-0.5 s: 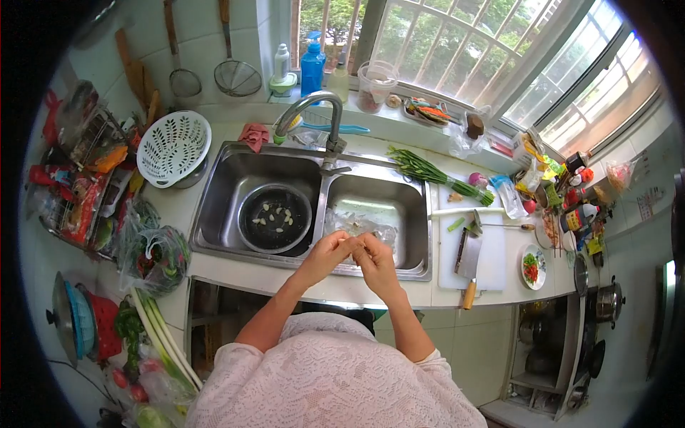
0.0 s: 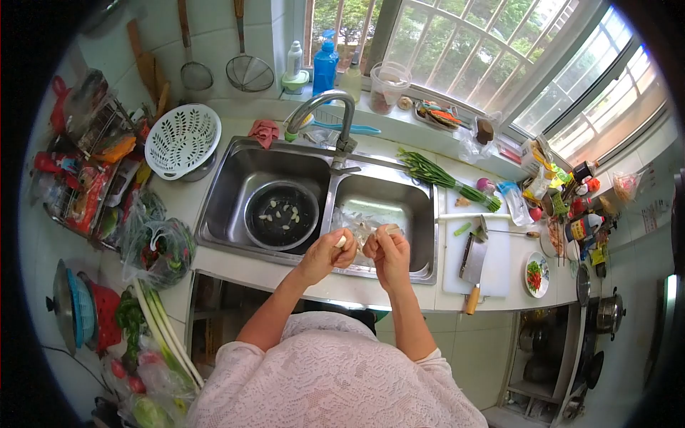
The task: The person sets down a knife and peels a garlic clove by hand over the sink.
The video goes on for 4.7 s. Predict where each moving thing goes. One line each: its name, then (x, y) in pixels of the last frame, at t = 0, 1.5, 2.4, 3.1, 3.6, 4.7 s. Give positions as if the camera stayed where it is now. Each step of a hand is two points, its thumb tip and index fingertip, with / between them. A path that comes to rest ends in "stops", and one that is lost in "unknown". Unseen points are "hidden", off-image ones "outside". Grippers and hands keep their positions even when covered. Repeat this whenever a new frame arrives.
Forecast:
garlic clove: (341, 242) (350, 244) (352, 240) (347, 228) (346, 237) (340, 235)
left hand: (340, 229)/(346, 249) (349, 244)/(355, 255) (347, 232)/(357, 236) (348, 228)/(353, 233) (334, 228)/(351, 238) (335, 229)/(346, 219)
right hand: (381, 228)/(378, 239) (359, 253)/(364, 249) (367, 241)/(371, 236) (354, 235)/(360, 233) (358, 239)/(362, 240) (382, 231)/(386, 215)

